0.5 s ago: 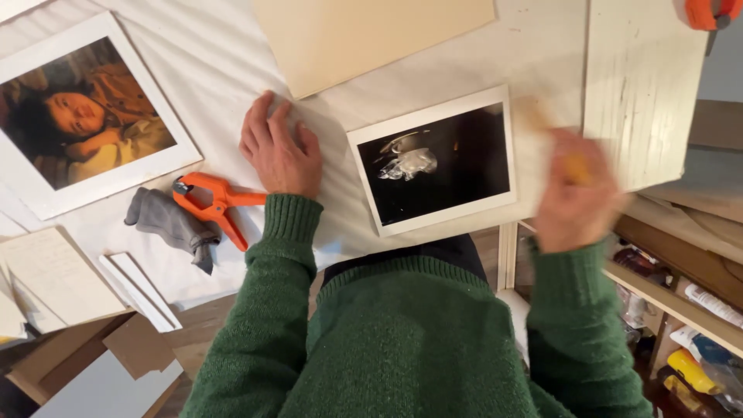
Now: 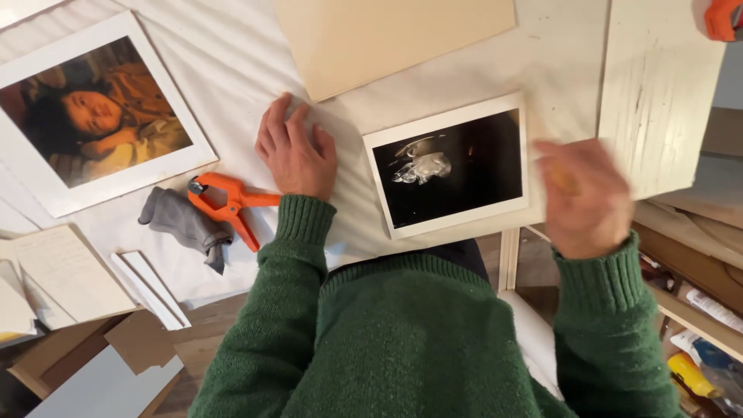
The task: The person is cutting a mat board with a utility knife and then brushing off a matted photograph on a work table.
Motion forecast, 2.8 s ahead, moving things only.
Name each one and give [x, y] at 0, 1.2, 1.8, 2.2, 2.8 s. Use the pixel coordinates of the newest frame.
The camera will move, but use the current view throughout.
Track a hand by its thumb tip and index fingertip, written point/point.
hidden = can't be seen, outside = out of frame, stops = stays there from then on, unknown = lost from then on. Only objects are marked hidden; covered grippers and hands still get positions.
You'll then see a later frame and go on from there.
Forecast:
yellow-handled flat brush: [551, 160] [539, 149] [544, 143] [546, 140] [607, 171]
right hand: [554, 153]/[551, 145] [572, 140]/[557, 137] [571, 136]/[556, 135] [572, 136]/[556, 134] [581, 178]/[584, 174]

